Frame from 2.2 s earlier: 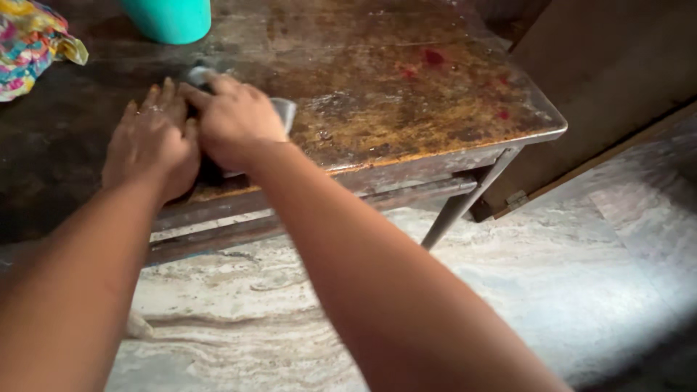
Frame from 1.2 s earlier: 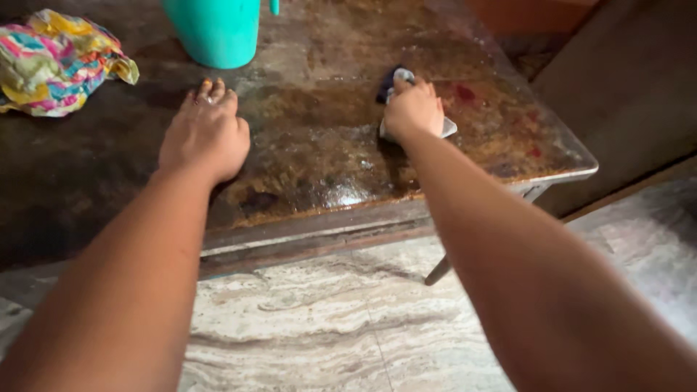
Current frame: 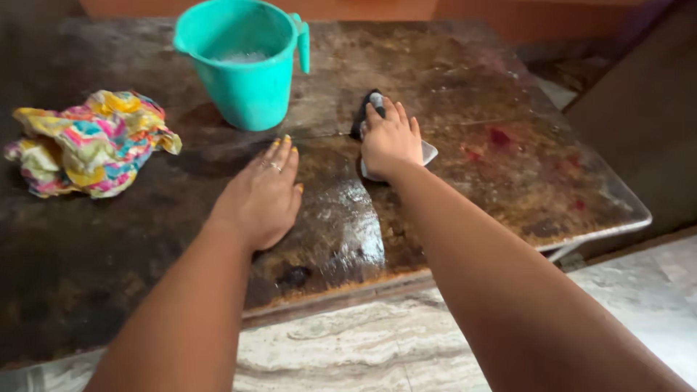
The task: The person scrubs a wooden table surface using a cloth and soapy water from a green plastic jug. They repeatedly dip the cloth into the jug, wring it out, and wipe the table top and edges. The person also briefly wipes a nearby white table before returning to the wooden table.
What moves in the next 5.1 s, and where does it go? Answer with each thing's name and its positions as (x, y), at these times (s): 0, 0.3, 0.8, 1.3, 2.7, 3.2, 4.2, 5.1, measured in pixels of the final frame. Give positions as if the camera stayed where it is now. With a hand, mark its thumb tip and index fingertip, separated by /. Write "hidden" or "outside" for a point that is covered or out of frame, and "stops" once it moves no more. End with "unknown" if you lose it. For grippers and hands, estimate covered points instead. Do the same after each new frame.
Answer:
grey and black scrubbing cloth: (389, 137) (381, 128) (363, 113) (343, 153) (309, 135) (350, 158) (337, 99) (317, 44)
green plastic jug: (242, 63) (242, 63) (242, 63) (242, 63) (449, 68) (460, 72) stops
left hand: (298, 187)/(290, 150) (297, 192)/(292, 155) (299, 186)/(295, 148) (302, 146)/(315, 106) (470, 84)/(448, 71) (413, 89)/(388, 23) (261, 133)/(239, 100) (271, 123)/(248, 89)
right hand: (363, 130)/(369, 105) (359, 118)/(366, 96) (332, 116)/(334, 90) (309, 159)/(308, 130) (301, 161)/(301, 133) (314, 165)/(313, 134) (308, 80)/(317, 66) (293, 34)/(299, 16)

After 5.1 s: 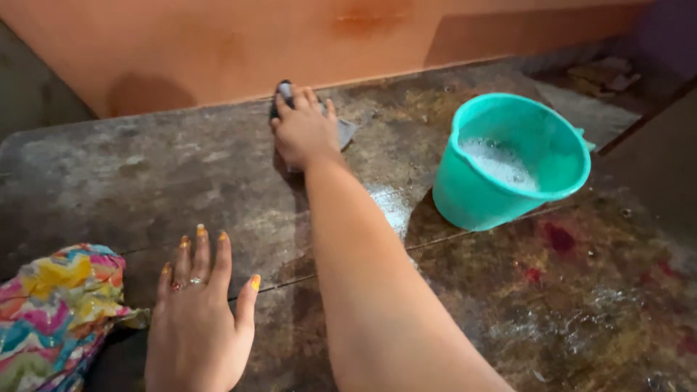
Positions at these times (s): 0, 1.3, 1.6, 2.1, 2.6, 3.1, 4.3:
grey and black scrubbing cloth: (307, 127) (344, 224) (294, 292) outside outside outside outside
left hand: (253, 281)/(218, 236) (176, 285)/(156, 247) (152, 315)/(143, 274) outside outside outside outside
right hand: (275, 122)/(281, 97) (309, 230)/(312, 196) (245, 307)/(243, 266) outside outside outside outside

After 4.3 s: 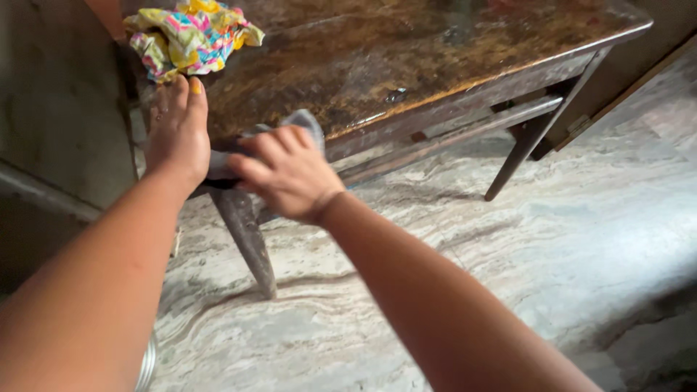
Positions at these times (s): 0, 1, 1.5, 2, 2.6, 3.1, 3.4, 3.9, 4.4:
grey and black scrubbing cloth: (268, 150) (320, 130) (387, 115) (418, 98) (502, 57) (385, 68) (434, 39) (406, 65) (482, 15)
left hand: (197, 89)/(179, 77) (232, 110)/(200, 83) (300, 105)/(273, 86) (346, 81)/(332, 60) (361, 92)/(331, 59) (372, 82)/(318, 40) (381, 96)/(329, 50) (374, 108)/(321, 52) (356, 95)/(321, 66)
right hand: (244, 185)/(235, 157) (320, 155)/(305, 148) (353, 104)/(368, 101) (376, 114)/(382, 97) (485, 50)/(498, 44) (385, 92)/(372, 69) (429, 44)/(431, 10) (416, 90)/(392, 60) (479, 22)/(471, 4)

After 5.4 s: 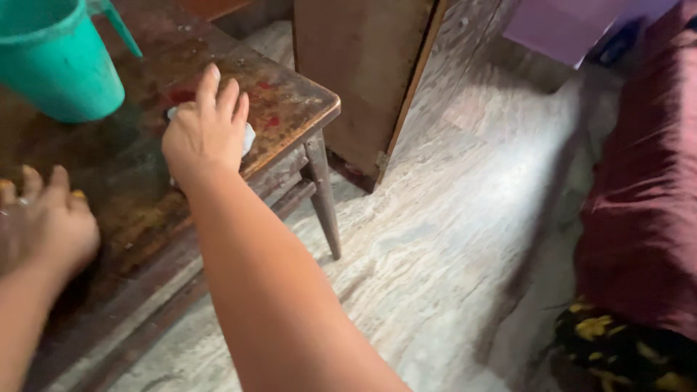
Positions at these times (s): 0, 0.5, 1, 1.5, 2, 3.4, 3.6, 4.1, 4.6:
grey and black scrubbing cloth: (212, 131) (201, 139) (297, 88) (194, 160) (68, 193) outside outside outside outside
colourful floral cloth: outside outside outside outside outside outside outside (53, 113) (83, 138)
right hand: (179, 123)/(185, 108) (203, 160)/(169, 138) (296, 100)/(289, 88) (154, 176)/(148, 158) (53, 207)/(30, 180) outside outside outside outside

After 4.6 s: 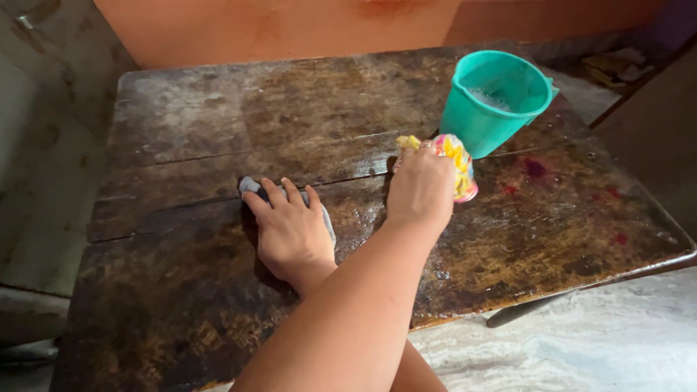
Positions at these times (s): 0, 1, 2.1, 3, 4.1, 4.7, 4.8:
grey and black scrubbing cloth: (283, 212) (303, 216) stops
colourful floral cloth: (441, 166) (449, 199) outside outside outside outside outside
left hand: (437, 176)/(439, 174) (370, 179)/(354, 128) (628, 89)/outside outside outside outside outside
right hand: (264, 221)/(250, 192) (382, 206)/(409, 167) outside outside outside outside outside

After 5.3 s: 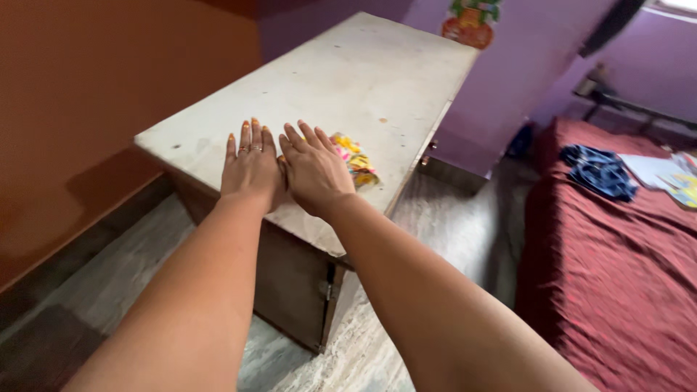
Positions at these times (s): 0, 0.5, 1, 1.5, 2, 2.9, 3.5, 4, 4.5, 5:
left hand: (278, 157)/(261, 124) (129, 209)/(98, 174) outside outside outside outside unknown
right hand: (284, 160)/(281, 134) (126, 215)/(112, 180) outside outside outside outside outside outside outside outside

